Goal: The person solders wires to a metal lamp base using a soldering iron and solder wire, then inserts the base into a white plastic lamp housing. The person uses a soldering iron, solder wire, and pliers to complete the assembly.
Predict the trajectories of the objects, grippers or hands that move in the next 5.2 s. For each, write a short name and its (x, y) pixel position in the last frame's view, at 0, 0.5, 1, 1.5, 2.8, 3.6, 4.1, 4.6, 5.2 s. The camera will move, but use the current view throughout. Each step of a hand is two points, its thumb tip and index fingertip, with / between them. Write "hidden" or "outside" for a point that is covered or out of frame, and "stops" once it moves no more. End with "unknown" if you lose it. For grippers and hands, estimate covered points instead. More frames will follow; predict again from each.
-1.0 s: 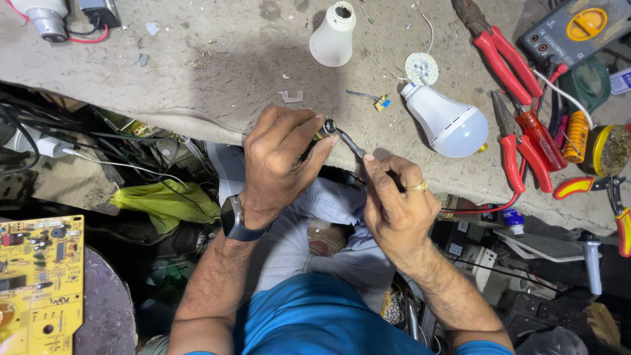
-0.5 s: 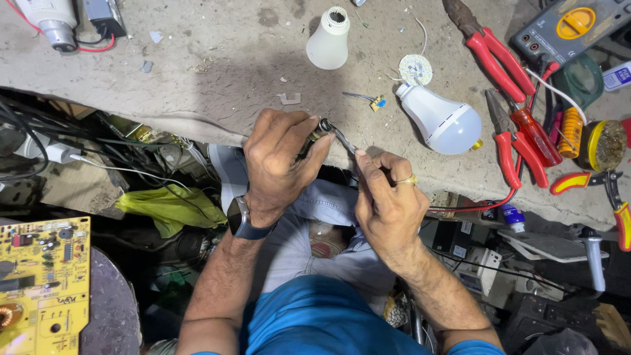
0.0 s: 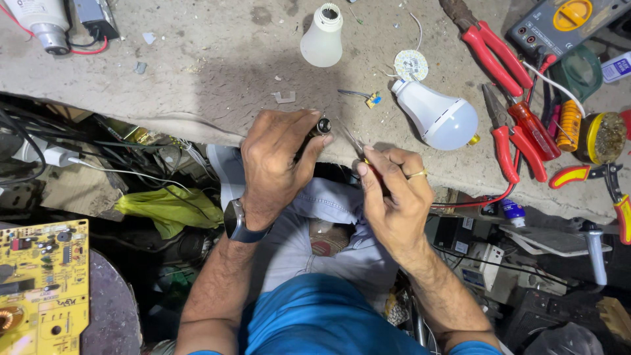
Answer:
right hand: (361, 166)/(368, 148) (363, 168)/(367, 153) (360, 164)/(364, 147) (364, 169)/(367, 156) (365, 171)/(370, 159) (364, 171)/(366, 158) (362, 160)/(369, 147) (366, 173)/(369, 163) (372, 174)/(374, 162)

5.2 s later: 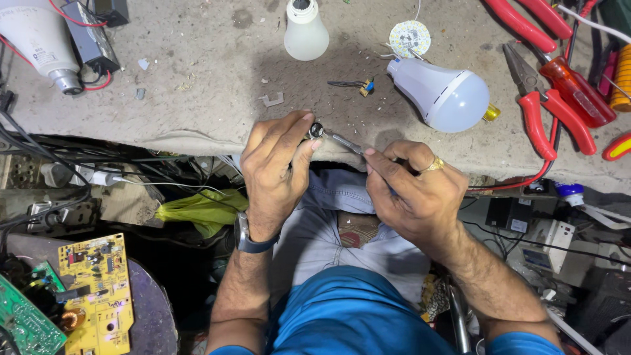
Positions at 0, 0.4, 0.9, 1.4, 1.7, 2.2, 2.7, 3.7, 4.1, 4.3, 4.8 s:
small metal lamp base: (314, 130) (314, 130) (316, 131) (318, 132) (318, 132) (318, 130) (318, 130) (318, 129) (310, 126) (310, 126) (310, 101)
red-handled soldering iron: (366, 154) (367, 155) (367, 151) (358, 153) (370, 135) (351, 139) (359, 135) (350, 135) (380, 128) (395, 139) (414, 133)
left hand: (319, 140)/(309, 116) (319, 140)/(310, 116) (320, 141)/(311, 118) (321, 141)/(312, 118) (318, 142)/(311, 119) (318, 142)/(312, 118) (319, 141)/(313, 117) (316, 141)/(314, 115) (307, 138)/(307, 111) (310, 136)/(307, 109) (287, 85)/(309, 88)
right hand: (372, 166)/(369, 154) (372, 166)/(369, 153) (373, 170)/(366, 153) (392, 168)/(368, 140) (377, 133)/(394, 144) (388, 155)/(379, 142) (376, 149)/(390, 130) (375, 145)/(380, 134) (410, 148)/(397, 132) (394, 151)/(403, 137) (401, 143)/(417, 120)

